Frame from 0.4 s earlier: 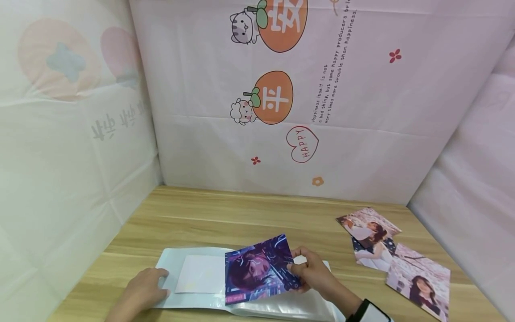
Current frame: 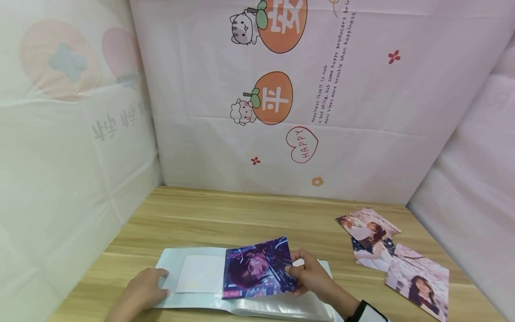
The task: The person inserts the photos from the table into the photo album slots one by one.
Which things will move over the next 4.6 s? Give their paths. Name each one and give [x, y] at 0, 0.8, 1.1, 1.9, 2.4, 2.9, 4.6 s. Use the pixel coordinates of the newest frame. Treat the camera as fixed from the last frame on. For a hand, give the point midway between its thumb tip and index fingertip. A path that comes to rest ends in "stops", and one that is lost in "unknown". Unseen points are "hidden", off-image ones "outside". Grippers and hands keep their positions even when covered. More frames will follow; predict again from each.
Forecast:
purple neon portrait photo: [258, 270] [257, 273] [253, 274] [239, 276] [230, 274] [222, 274] [201, 274]
right hand: [292, 266] [292, 274] [289, 275] [278, 277] [268, 276] [262, 274] [239, 277]

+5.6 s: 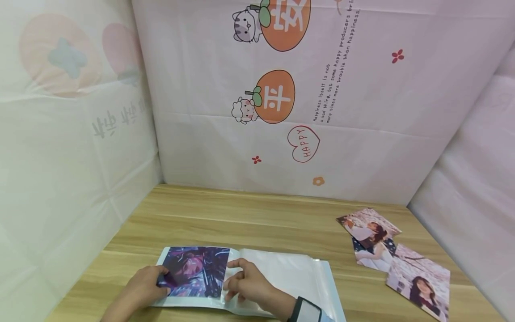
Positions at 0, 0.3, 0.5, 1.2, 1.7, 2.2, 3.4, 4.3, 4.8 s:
left hand: [174, 283] [180, 278] [180, 282] [187, 283] [191, 281] [210, 272] [227, 299] stops
right hand: [232, 276] [232, 277] [234, 275] [282, 273] [302, 287] [302, 289] [318, 277] [429, 293] [443, 300]

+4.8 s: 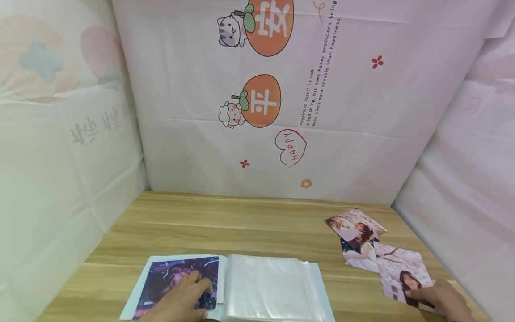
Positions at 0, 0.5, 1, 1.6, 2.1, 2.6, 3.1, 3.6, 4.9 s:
cherry blossom schoolgirl photo: [405, 276] [401, 266] [398, 257] [354, 245] [321, 245] [291, 260] [263, 277] [252, 286] [237, 280]
left hand: [215, 308] [215, 308] [215, 305] [217, 301] [222, 295] [225, 282] [224, 266] [225, 276] [208, 272]

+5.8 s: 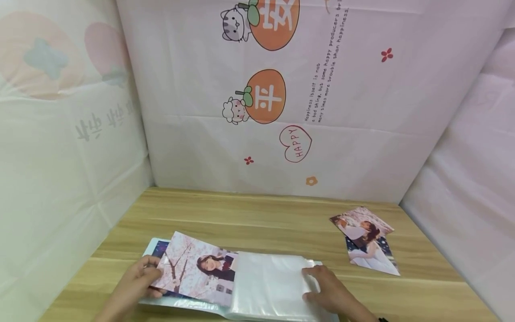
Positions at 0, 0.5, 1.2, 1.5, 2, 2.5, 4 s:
cherry blossom schoolgirl photo: [197, 270] [198, 268] [198, 266] [199, 266] [201, 271] [199, 266] [212, 275]
left hand: [168, 268] [167, 266] [170, 262] [174, 261] [174, 265] [172, 261] [182, 269]

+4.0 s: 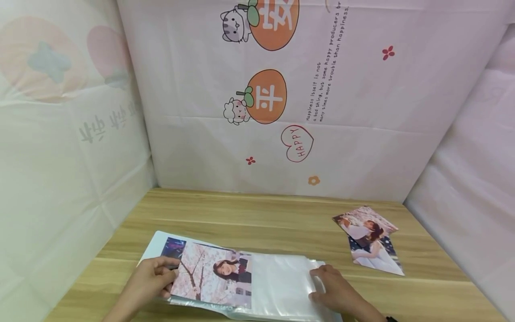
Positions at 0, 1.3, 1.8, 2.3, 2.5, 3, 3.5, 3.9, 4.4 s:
cherry blossom schoolgirl photo: [214, 276] [231, 278] [236, 279] [242, 280] [243, 280] [250, 281] [253, 281] [258, 282] [263, 283]
left hand: [184, 270] [201, 272] [207, 273] [213, 273] [215, 274] [221, 277] [224, 277] [229, 279] [235, 281]

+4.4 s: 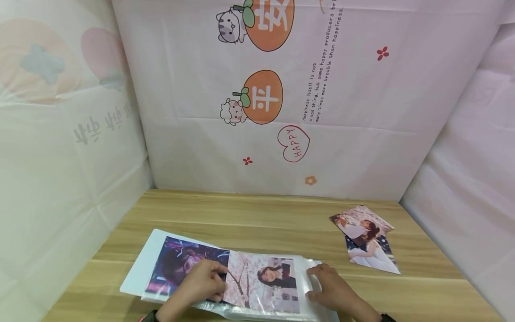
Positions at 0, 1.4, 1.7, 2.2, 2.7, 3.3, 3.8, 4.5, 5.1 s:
cherry blossom schoolgirl photo: [261, 283] [270, 283] [272, 283] [273, 283] [274, 283] [274, 286] [272, 287] [275, 284] [276, 280]
left hand: [233, 281] [242, 283] [244, 283] [245, 283] [250, 292] [257, 316] [247, 310] [248, 306] [251, 303]

